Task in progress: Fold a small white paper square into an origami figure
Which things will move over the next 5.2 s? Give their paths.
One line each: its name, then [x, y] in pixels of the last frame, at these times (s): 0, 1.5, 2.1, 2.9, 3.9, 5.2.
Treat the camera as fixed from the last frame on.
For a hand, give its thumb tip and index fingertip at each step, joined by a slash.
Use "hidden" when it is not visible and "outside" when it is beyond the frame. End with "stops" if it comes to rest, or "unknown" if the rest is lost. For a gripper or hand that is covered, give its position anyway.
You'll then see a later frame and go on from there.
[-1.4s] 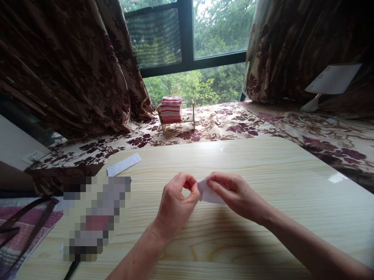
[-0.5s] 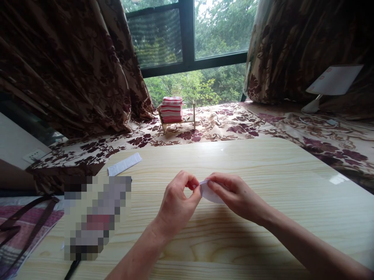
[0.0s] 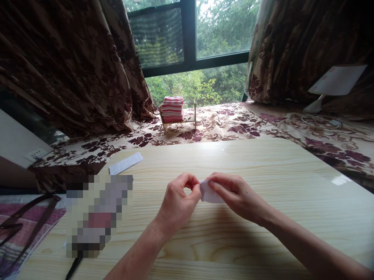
small white folded origami paper: [210, 192] [205, 170] [206, 168] [198, 165] [204, 170] [197, 182]
left hand: [197, 186]/[201, 189] [194, 175]/[193, 180] [207, 187]/[206, 193] [203, 185]/[200, 191] [201, 179]/[200, 192] [198, 174]/[200, 179]
right hand: [208, 184]/[208, 195] [217, 163]/[211, 170] [209, 174]/[209, 187] [217, 165]/[217, 178] [208, 177]/[209, 188] [200, 194]/[200, 202]

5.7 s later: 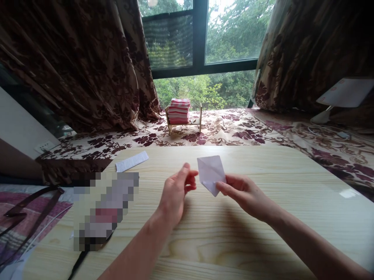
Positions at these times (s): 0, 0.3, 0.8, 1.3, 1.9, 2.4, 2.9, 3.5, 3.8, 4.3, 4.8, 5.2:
small white folded origami paper: [212, 174] [208, 172] [208, 170] [210, 166] [208, 169] [214, 179] [214, 178] [209, 193] stops
left hand: [190, 164]/[196, 174] [213, 181]/[207, 197] [209, 177]/[205, 192] [209, 177]/[208, 192] [208, 178]/[208, 189] [212, 183]/[211, 195] [214, 184]/[213, 197] [201, 186]/[202, 195] [201, 189]/[202, 195] [203, 194]/[202, 194] stops
right hand: [216, 183]/[213, 192] [217, 182]/[217, 192] [215, 178]/[221, 192] [218, 175]/[217, 187] [212, 184]/[212, 194] [220, 175]/[219, 185] [224, 171]/[218, 172] [214, 190]/[220, 199] stops

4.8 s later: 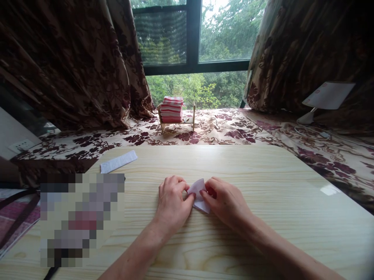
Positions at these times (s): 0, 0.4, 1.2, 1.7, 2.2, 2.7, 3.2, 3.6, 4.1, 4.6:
small white folded origami paper: [199, 195] [199, 195] [201, 196] [199, 199] [201, 192] [201, 194] [202, 198] [202, 201] [200, 188] [197, 193]
left hand: [190, 191]/[191, 194] [192, 193]/[191, 196] [194, 194]/[194, 199] [192, 195]/[192, 200] [195, 193]/[193, 199] [195, 195]/[199, 199] [194, 197]/[195, 208] [194, 198]/[198, 198] [193, 186]/[192, 191] [188, 190]/[190, 194]
right hand: [204, 192]/[209, 198] [204, 192]/[209, 198] [204, 192]/[209, 198] [206, 195]/[208, 200] [206, 189]/[211, 196] [210, 187]/[205, 179] [210, 189]/[204, 191] [205, 192]/[200, 194] [208, 188]/[212, 194] [206, 192]/[213, 198]

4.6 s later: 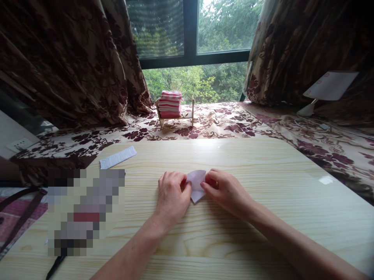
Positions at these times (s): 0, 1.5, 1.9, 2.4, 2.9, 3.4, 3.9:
small white folded origami paper: [196, 185] [195, 190] [196, 194] [196, 200] [194, 201] [196, 207] [194, 208]
left hand: [188, 183]/[189, 187] [187, 188]/[191, 194] [189, 189]/[193, 196] [187, 198]/[193, 200] [185, 200]/[190, 205] [187, 208]/[194, 206] [186, 209]/[190, 212]
right hand: [205, 184]/[212, 190] [201, 187]/[203, 193] [200, 190]/[197, 195] [203, 196]/[200, 202] [201, 197]/[198, 201] [199, 202]/[198, 206] [202, 206]/[194, 206]

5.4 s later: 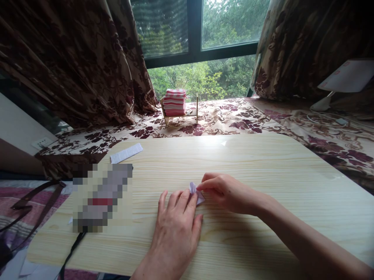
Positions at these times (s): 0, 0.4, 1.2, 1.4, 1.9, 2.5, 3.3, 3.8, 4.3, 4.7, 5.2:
left hand: [199, 213]/[201, 194] [199, 213]/[201, 196] [198, 213]/[201, 196] [199, 213]/[200, 195] [197, 213]/[199, 195] [188, 217]/[194, 196] [189, 218]/[196, 199] [197, 216]/[198, 195] [197, 215]/[198, 194] [206, 216]/[204, 193] [206, 218]/[203, 195]
right hand: [210, 191]/[194, 194] [208, 188]/[190, 190] [213, 184]/[195, 187] [217, 192]/[202, 198] [214, 206]/[201, 200] [201, 189]/[192, 191] [199, 189]/[192, 193] [202, 186]/[191, 192] [202, 188]/[191, 195] [208, 187]/[195, 192] [205, 190]/[191, 195]

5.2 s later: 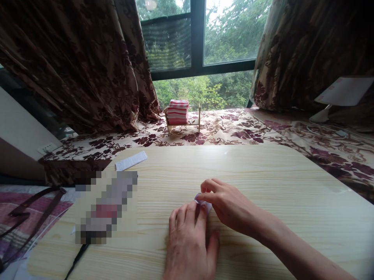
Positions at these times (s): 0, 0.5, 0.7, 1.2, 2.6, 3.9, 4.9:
left hand: [213, 231]/[210, 206] [213, 231]/[207, 205] [213, 231]/[208, 204] [211, 230]/[206, 204] [211, 232]/[205, 204] [208, 232]/[204, 205] [198, 222]/[198, 205]
right hand: [211, 200]/[197, 206] [203, 201]/[198, 203] [201, 199]/[198, 204] [201, 196]/[195, 194] [204, 199]/[198, 201] [202, 199]/[200, 203] [205, 202]/[201, 208]

